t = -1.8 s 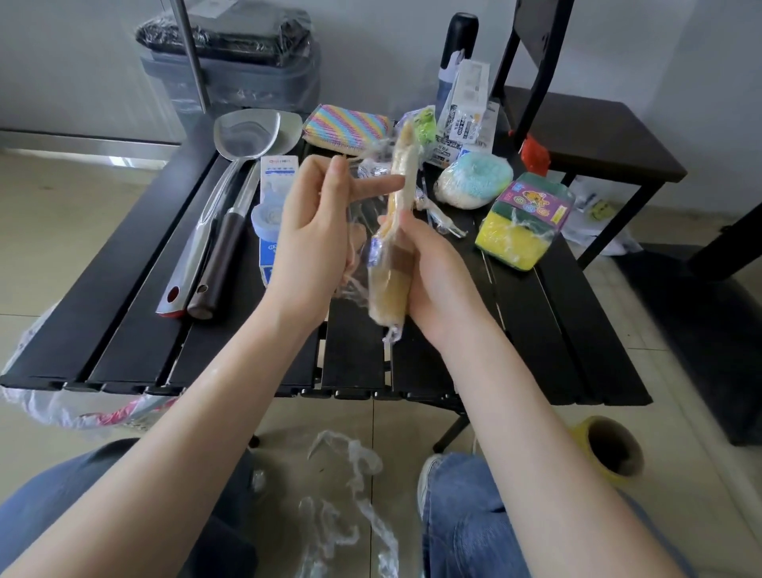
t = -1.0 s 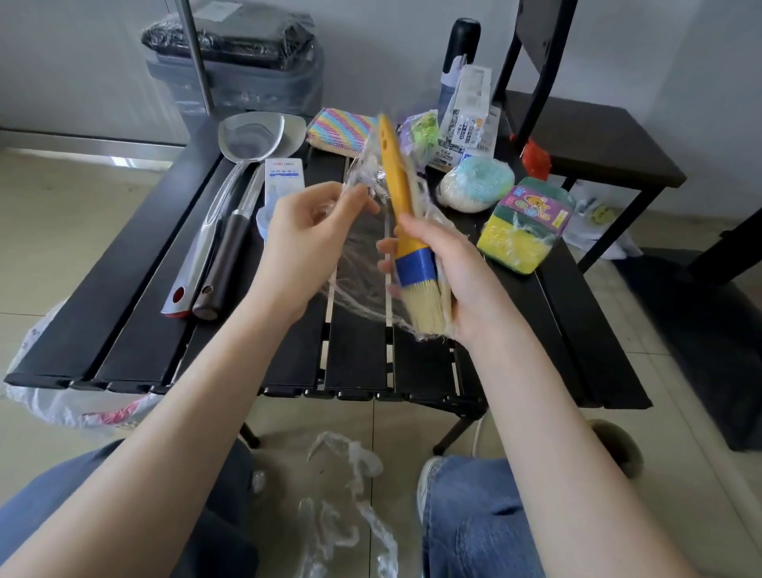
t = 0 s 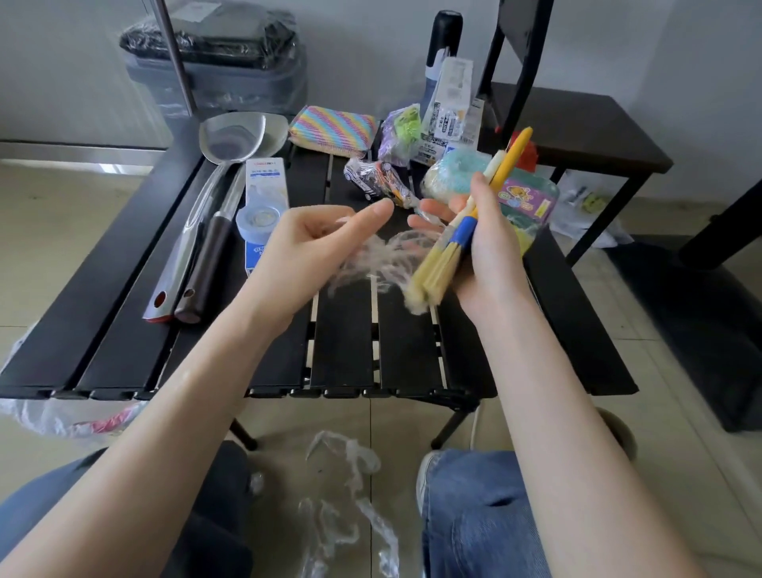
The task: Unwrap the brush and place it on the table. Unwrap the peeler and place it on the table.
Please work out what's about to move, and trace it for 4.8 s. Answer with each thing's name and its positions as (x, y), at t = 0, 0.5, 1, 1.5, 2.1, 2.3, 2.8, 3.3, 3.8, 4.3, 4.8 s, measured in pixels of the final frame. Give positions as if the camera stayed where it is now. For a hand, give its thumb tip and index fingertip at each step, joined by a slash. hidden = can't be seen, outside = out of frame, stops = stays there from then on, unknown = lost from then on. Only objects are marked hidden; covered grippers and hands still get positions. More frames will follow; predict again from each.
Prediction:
yellow-handled paintbrush: (470, 218) (402, 190) (374, 220) (368, 231) (358, 232) (359, 231) (359, 231) (359, 231) (359, 231) (359, 231) (352, 200)
pale wooden paintbrush: (446, 238) (405, 236) (364, 234) (325, 232) (316, 249) stops
clear plastic wrap: (375, 260) (302, 237) (345, 241) (339, 282) (246, 233) (193, 203) outside hidden hidden hidden hidden
black toy car: (367, 176) (367, 176) (367, 176) (367, 176) (367, 176) (367, 176) (367, 176) (367, 176) (367, 176) (364, 173) (406, 136)
orange toy car: (393, 182) (393, 182) (393, 182) (393, 182) (393, 182) (393, 182) (393, 182) (393, 182) (393, 182) (388, 179) (437, 149)
clear plastic wrap: (379, 179) (379, 179) (379, 179) (379, 179) (379, 179) (379, 179) (379, 179) (379, 179) (379, 179) (372, 161) (414, 124)
left hand: (397, 204)/(348, 262) (304, 150)/(360, 195) (366, 259)/(359, 197) (374, 283)/(370, 244) (252, 203)/(301, 172) (215, 192)/(210, 117) outside outside (323, 204)/(338, 168) (386, 246)/(369, 205) (397, 243)/(377, 196)
right hand: (467, 171)/(440, 191) (376, 215)/(380, 219) (380, 261)/(361, 220) (361, 245)/(354, 223) (346, 238)/(344, 217) (303, 200)/(294, 197) outside (22, 190)/(1, 203) (396, 177)/(392, 154) (387, 193)/(393, 172) (425, 159)/(432, 152)

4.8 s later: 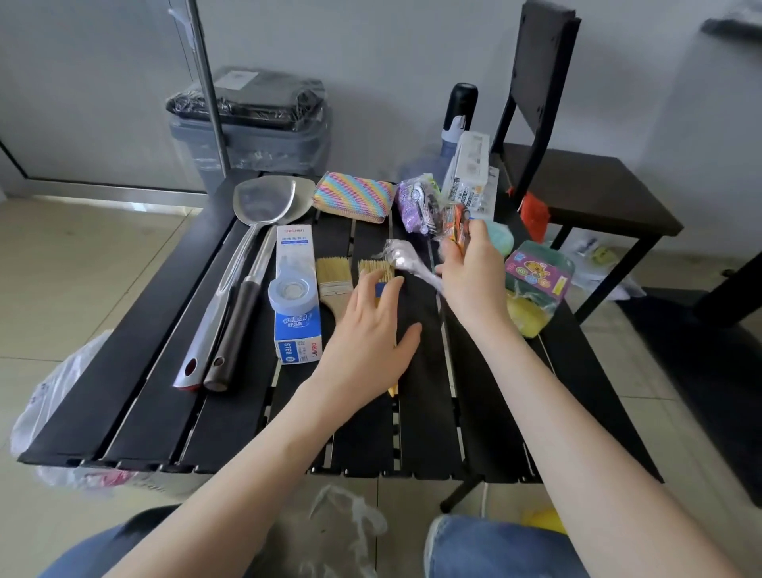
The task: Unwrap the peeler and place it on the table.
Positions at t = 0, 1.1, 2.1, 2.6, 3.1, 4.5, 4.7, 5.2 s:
yellow-handled paintbrush: (376, 274) (393, 328) stops
black toy car: (429, 212) (394, 263) (404, 266) (408, 273) (386, 281) (384, 326) (388, 322) (400, 323)
orange toy car: (457, 226) (441, 257) (451, 256) (467, 256) (447, 267) (402, 272) (400, 268) (408, 270)
clear plastic wrap: (441, 217) (413, 263) (404, 268) (419, 272) (405, 274) (389, 306) (371, 300) (377, 294)
left hand: (419, 317)/(400, 269) (400, 262)/(388, 253) (332, 239)/(360, 239) (372, 287)/(381, 276) (406, 292)/(387, 286) (372, 264)/(373, 287) (334, 266)/(353, 283) (338, 246)/(380, 273)
right hand: (446, 235)/(453, 228) (431, 261)/(417, 239) (441, 263)/(428, 252) (426, 264)/(447, 224) (412, 268)/(414, 255) (378, 315)/(380, 261) (375, 321)/(379, 258) (378, 289)/(368, 285)

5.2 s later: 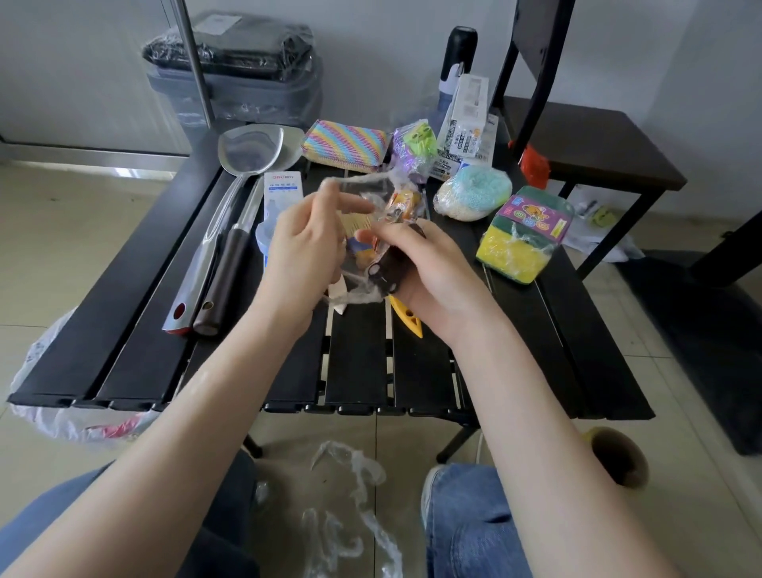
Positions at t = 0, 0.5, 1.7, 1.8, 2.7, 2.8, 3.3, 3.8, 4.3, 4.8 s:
black toy car: (393, 265) (418, 250) (401, 267) (404, 263) (431, 279) (423, 282) (421, 274) (425, 274) (408, 285) (424, 260)
orange toy car: (401, 207) (405, 207) hidden hidden hidden hidden hidden (414, 218) (395, 218) (446, 225)
clear plastic wrap: (369, 232) (373, 222) (386, 255) (383, 241) (404, 248) (398, 256) (388, 248) (388, 259) (379, 276) (394, 268)
left hand: (326, 179)/(371, 210) (307, 179)/(347, 227) (363, 199)/(408, 212) (351, 192)/(398, 199) (337, 183)/(363, 170) (389, 184)/(378, 198) (352, 190)/(347, 209) (370, 190)/(381, 220) (372, 219)/(394, 225) (403, 207)/(406, 218)
right hand: (369, 226)/(360, 225) (415, 217)/(391, 211) (411, 198)/(383, 228) (424, 194)/(395, 235) (430, 181)/(420, 236) (416, 184)/(410, 235) (406, 186)/(399, 237) (420, 207)/(392, 226) (429, 193)/(371, 237) (443, 192)/(409, 226)

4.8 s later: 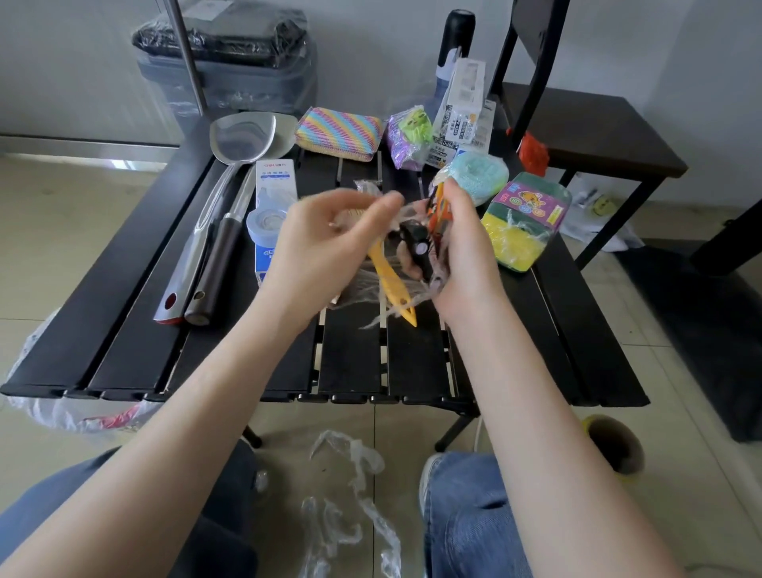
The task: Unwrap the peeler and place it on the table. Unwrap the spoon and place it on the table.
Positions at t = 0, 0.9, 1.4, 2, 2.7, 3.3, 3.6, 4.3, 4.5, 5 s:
black toy car: (418, 248) (379, 232) (354, 235) (446, 181) (496, 178) (412, 202) (413, 209) (417, 225) stops
orange toy car: (439, 212) (448, 226) (398, 190) (440, 218) (474, 210) (433, 203) (418, 200) (435, 209) stops
clear plastic wrap: (387, 256) (361, 250) (340, 246) (374, 229) (348, 225) (352, 188) (320, 178) outside outside hidden
left hand: (395, 193)/(398, 205) (344, 197)/(386, 215) (335, 209)/(376, 209) (342, 218)/(364, 225) (379, 194)/(359, 193) (349, 186)/(363, 173) (334, 157)/(349, 155) outside outside outside
right hand: (437, 178)/(402, 213) (456, 210)/(453, 189) (326, 256)/(339, 211) (472, 166)/(445, 150) (517, 130)/(475, 144) (398, 197)/(411, 204) (399, 189)/(413, 193) outside outside (85, 164)/(54, 166)

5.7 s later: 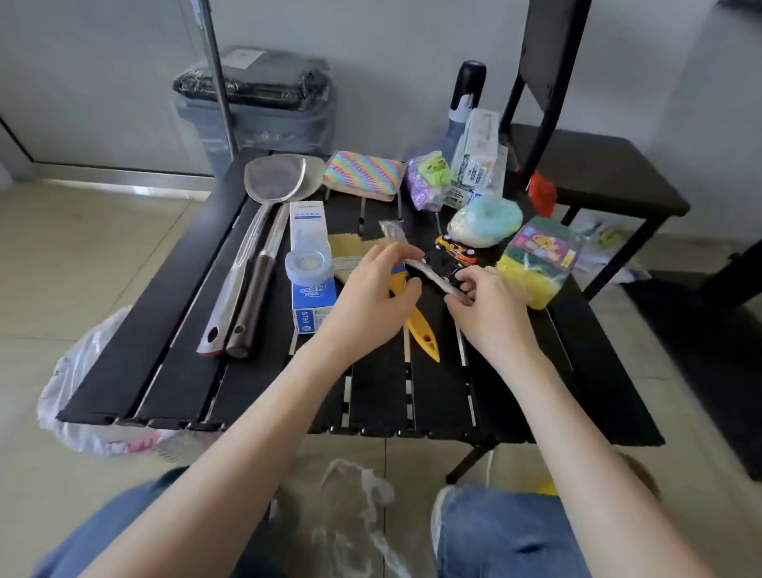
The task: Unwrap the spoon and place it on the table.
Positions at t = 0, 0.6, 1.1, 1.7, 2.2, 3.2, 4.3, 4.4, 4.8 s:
plastic-wrapped metal spoon: (429, 272) (422, 233) (382, 231) (423, 268) (425, 256) (481, 247) (430, 254) (427, 255) (412, 255)
left hand: (415, 277)/(423, 250) (406, 270)/(407, 251) (387, 233)/(382, 240) (418, 241)/(409, 234) (406, 222)/(410, 234) (291, 174)/(304, 192) (366, 216)/(371, 233) (369, 215)/(370, 232) (353, 202)/(361, 218)
right hand: (452, 291)/(456, 269) (452, 267)/(445, 266) (404, 271)/(400, 273) (435, 234)/(420, 230) (424, 236)/(413, 223) (476, 233)/(464, 244) (435, 236)/(419, 248) (435, 239)/(419, 251) (419, 237)/(408, 259)

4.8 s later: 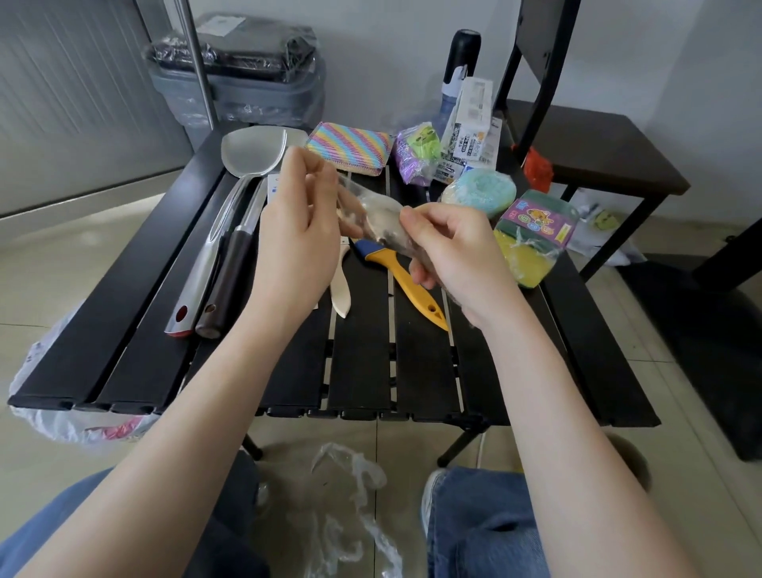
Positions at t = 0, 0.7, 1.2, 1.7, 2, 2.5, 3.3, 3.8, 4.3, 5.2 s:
plastic-wrapped metal spoon: (395, 226) (382, 217) (378, 219) (381, 214) (387, 212) (382, 210) (389, 217) (403, 215) (388, 223) (397, 238)
left hand: (328, 166)/(336, 183) (300, 170)/(314, 187) (306, 170)/(320, 188) (317, 178)/(320, 186) (311, 186)/(315, 192) (295, 173)/(303, 175) (302, 178)/(310, 186) (352, 202)/(327, 173) (356, 194)/(355, 193) (362, 210)/(370, 198)
right hand: (403, 207)/(391, 230) (395, 231)/(395, 212) (405, 224)/(389, 218) (405, 219)/(392, 218) (410, 215)/(402, 199) (392, 231)/(396, 241) (397, 235)/(396, 254) (407, 231)/(404, 256) (389, 238)/(384, 264) (422, 242)/(410, 259)

